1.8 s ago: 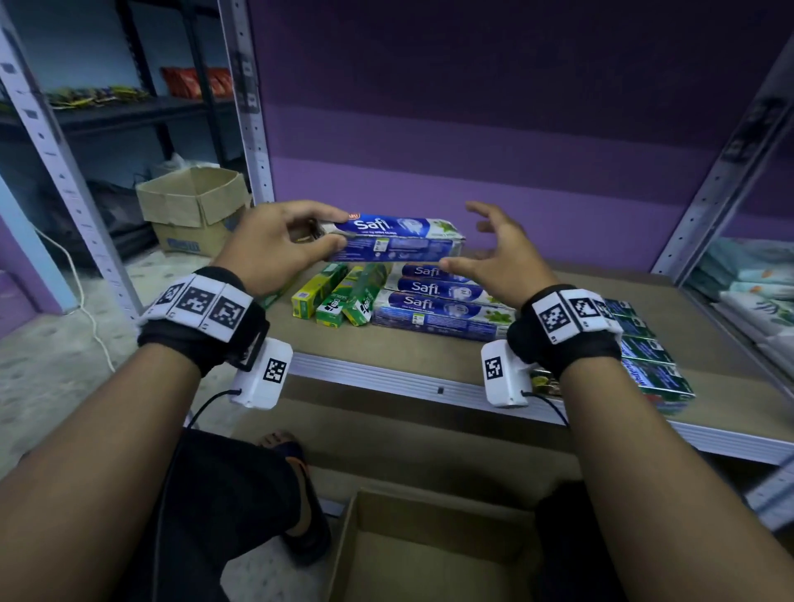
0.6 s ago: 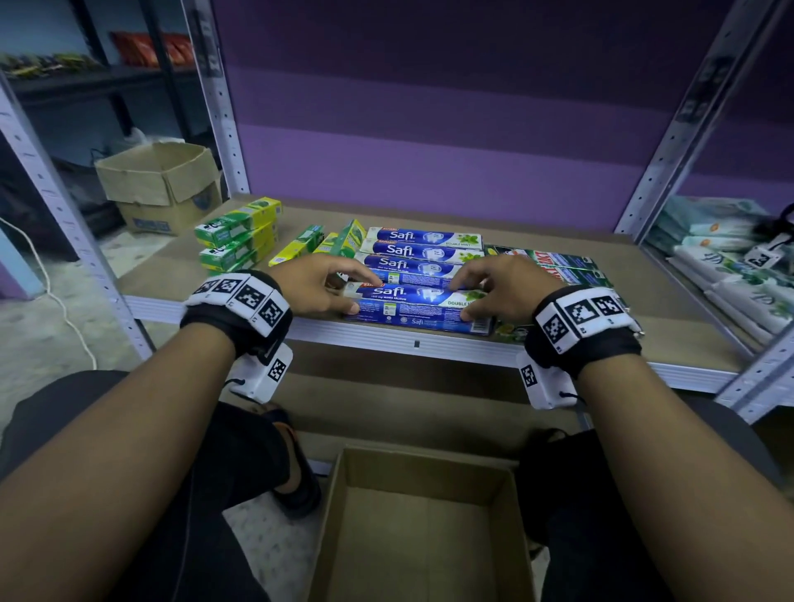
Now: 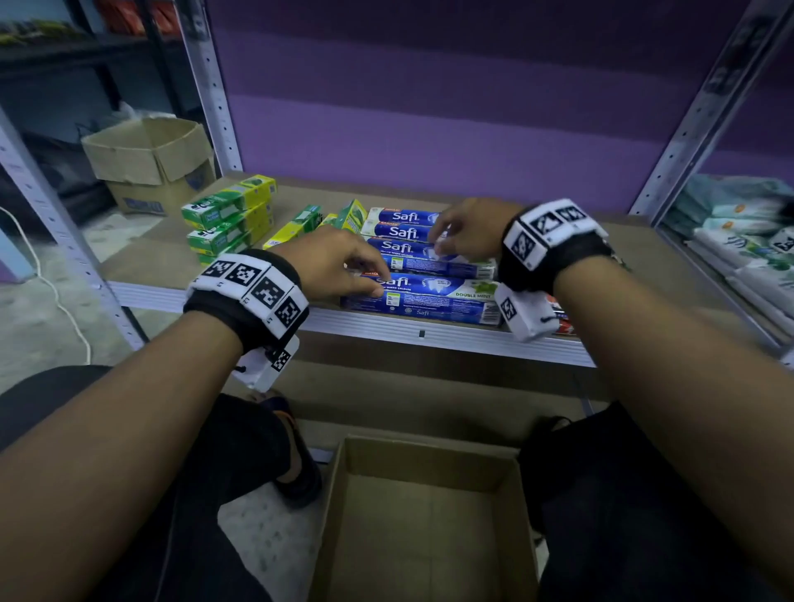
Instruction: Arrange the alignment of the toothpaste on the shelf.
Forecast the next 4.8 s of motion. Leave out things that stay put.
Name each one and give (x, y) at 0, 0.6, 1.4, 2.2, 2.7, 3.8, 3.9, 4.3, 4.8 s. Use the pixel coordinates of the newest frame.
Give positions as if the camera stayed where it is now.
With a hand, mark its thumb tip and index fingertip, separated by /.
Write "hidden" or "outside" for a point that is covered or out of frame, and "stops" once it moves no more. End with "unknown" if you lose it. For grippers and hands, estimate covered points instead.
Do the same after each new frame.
green and yellow Darlie toothpaste box: (230, 201) (230, 201) (230, 201) (230, 201) (230, 201) (228, 194) (227, 194) (188, 201) (186, 226)
green and yellow Darlie toothpaste box: (293, 228) (293, 228) (293, 228) (293, 228) (293, 228) (273, 238) (272, 241) (268, 247) (239, 243)
left hand: (382, 290)/(389, 276) (384, 290)/(391, 278) (385, 292)/(391, 277) (380, 301)/(390, 262) (381, 288)/(389, 266) (233, 203)/(227, 188) (230, 203)/(226, 189) (191, 206)/(185, 195) (186, 225)/(184, 221)
right hand: (432, 247)/(428, 242) (444, 231)/(431, 213) (450, 241)/(429, 224) (449, 316)/(434, 249) (437, 310)/(421, 254) (285, 229)/(285, 220) (279, 231)/(286, 227) (267, 231)/(284, 231) (232, 243)/(251, 214)

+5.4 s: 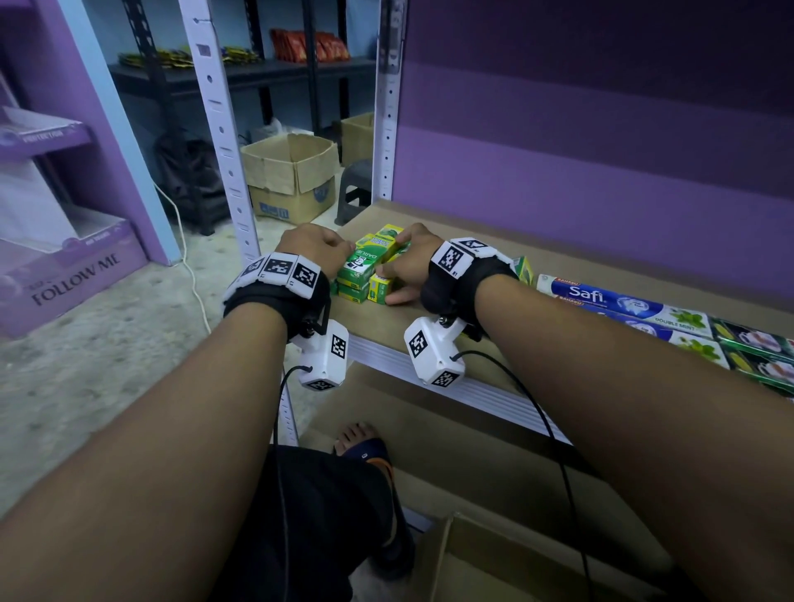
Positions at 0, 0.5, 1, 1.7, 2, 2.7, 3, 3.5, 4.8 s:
green and yellow Darlie toothpaste box: (388, 277) (391, 272) (401, 268) (418, 260) stops
green and yellow Darlie toothpaste box: (498, 311) (498, 311) (498, 311) (487, 299) (461, 289) (454, 287) (458, 288) (469, 301) (449, 299)
green and yellow Darlie toothpaste box: (561, 289) (561, 289) (561, 289) (525, 314) (514, 315) (491, 312) (503, 269) (545, 237) (457, 276)
left hand: (354, 238)/(348, 251) (355, 237)/(351, 243) (432, 236)/(431, 234) (469, 322)/(473, 288) (423, 290)/(442, 274) (431, 294)/(436, 271) (432, 296)/(436, 270) (415, 295)/(439, 275) (408, 277)/(415, 271)
right hand: (371, 274)/(391, 246) (389, 268)/(390, 248) (496, 253)/(489, 246) (526, 314)/(515, 289) (510, 333)/(491, 295) (497, 324)/(474, 299) (503, 276)/(494, 254) (551, 197)/(560, 194) (434, 275)/(444, 256)

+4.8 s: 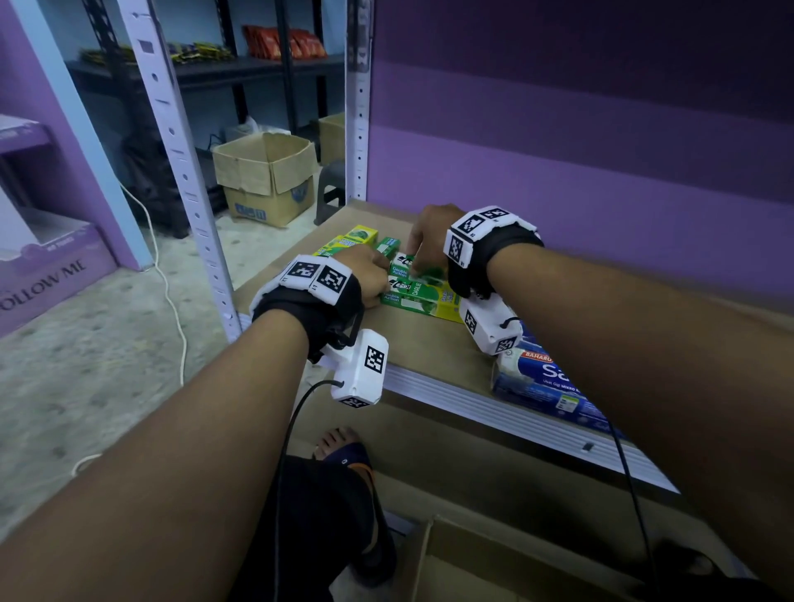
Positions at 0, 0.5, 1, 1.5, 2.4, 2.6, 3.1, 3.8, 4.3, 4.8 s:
green and yellow Darlie toothpaste box: (378, 256) (378, 256) (378, 256) (378, 256) (378, 256) (378, 256) (359, 276) (372, 310) (408, 324) (438, 322)
green and yellow Darlie toothpaste box: (422, 302) (439, 305) (446, 294) (455, 288) (451, 286) stops
green and yellow Darlie toothpaste box: (429, 278) (446, 285) (456, 276) (468, 271) (466, 271) (454, 274) stops
left hand: (380, 280)/(387, 273) (400, 282)/(395, 274) (411, 279)/(410, 265) (425, 277)/(414, 263) (384, 248)/(398, 245) (356, 237)/(369, 231) (343, 263)/(326, 258) (335, 265)/(317, 240) stops
right hand: (407, 277)/(417, 257) (465, 311)/(457, 281) (470, 306)/(461, 271) (478, 299)/(469, 267) (472, 289)/(461, 266) (444, 284)/(430, 259) (381, 279)/(372, 253) (366, 298)/(374, 285) (426, 323)/(412, 310) (456, 331)/(440, 302)

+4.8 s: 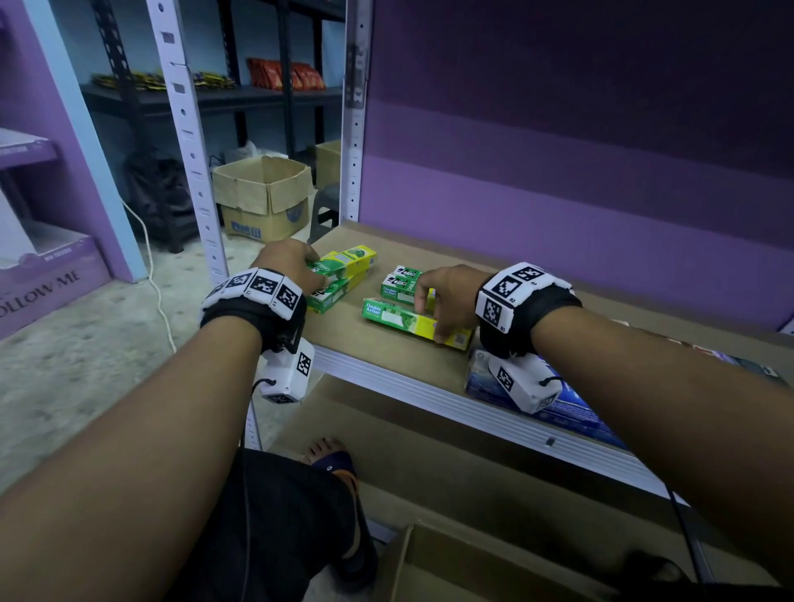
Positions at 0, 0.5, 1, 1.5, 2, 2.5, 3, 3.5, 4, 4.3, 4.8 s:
green and yellow Darlie toothpaste box: hidden hidden hidden hidden hidden (319, 270) (319, 270) (319, 270) (319, 270) (319, 270) (304, 276)
green and yellow Darlie toothpaste box: (340, 264) (347, 263) (351, 264) (351, 263) (382, 281) (411, 319) (420, 325) (420, 322) (415, 324) (409, 320) (409, 320)
green and yellow Darlie toothpaste box: (335, 289) (335, 289) (335, 289) (335, 289) (335, 289) (335, 289) (335, 289) (335, 289) (335, 289) (335, 289) (319, 286)
green and yellow Darlie toothpaste box: (416, 323) (417, 317) (421, 310) stops
left hand: (328, 278)/(315, 256) (331, 272)/(325, 249) (335, 273)/(330, 248) (335, 271)/(331, 247) (351, 287)/(365, 261) (375, 321)/(395, 293) (386, 325)/(400, 302) (390, 322)/(403, 298) (354, 280)/(359, 281) (304, 282)/(311, 275) (290, 280)/(296, 272)
right hand: (436, 338)/(422, 312) (435, 330)/(431, 311) (429, 327)/(439, 299) (438, 323)/(452, 298) (433, 311)/(434, 256) (445, 344)/(451, 315) (449, 344)/(450, 311) (454, 342)/(452, 312) (424, 316)/(432, 296) (377, 308)/(375, 282) (352, 307)/(332, 283)

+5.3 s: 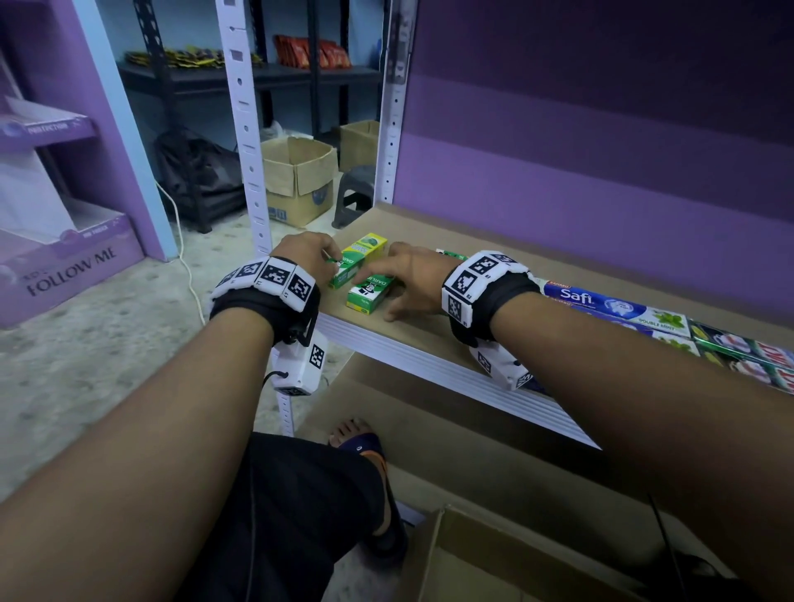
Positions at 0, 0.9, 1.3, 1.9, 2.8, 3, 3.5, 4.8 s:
green and yellow Darlie toothpaste box: (354, 258) (357, 255) (357, 256) (376, 227) (409, 238) (437, 262) (453, 330) (466, 355)
green and yellow Darlie toothpaste box: (377, 285) (398, 249) (401, 266) (446, 293) (451, 319) (454, 312) stops
left hand: (334, 262)/(338, 254) (345, 273)/(339, 259) (356, 270)/(346, 252) (362, 241)/(353, 226) (379, 256)/(380, 232) (392, 275)/(406, 245) (402, 327)/(425, 302) (434, 324)/(436, 312)
right hand: (388, 317)/(360, 278) (398, 238)/(409, 216) (395, 278)/(409, 243) (439, 298)/(426, 263) (449, 307)/(464, 263) (462, 289)/(487, 216) (478, 346)/(478, 313) (516, 369)/(511, 321)

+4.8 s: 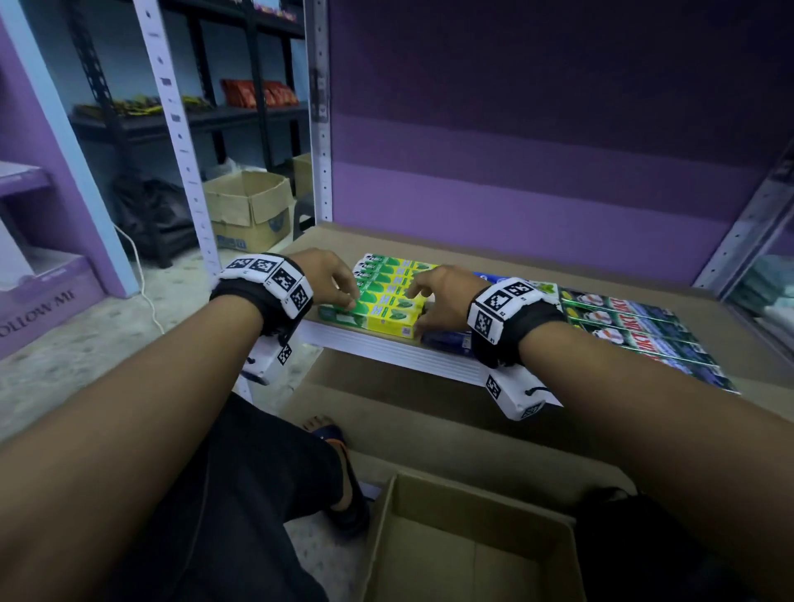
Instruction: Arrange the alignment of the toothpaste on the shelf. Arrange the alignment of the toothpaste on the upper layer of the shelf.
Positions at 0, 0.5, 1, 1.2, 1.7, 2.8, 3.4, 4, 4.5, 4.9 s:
left hand: (355, 306)/(357, 298) (427, 298)/(427, 291) (466, 325)/(463, 318) (478, 326)/(474, 316) (478, 328)/(474, 320) (490, 272)/(478, 284) (538, 123)/(513, 166) outside outside outside
right hand: (414, 330)/(412, 297) (519, 336)/(514, 301) (558, 349)/(556, 316) (556, 348)/(556, 319) (525, 346)/(524, 325) (563, 283)/(550, 294) (661, 173)/(676, 160) outside outside outside

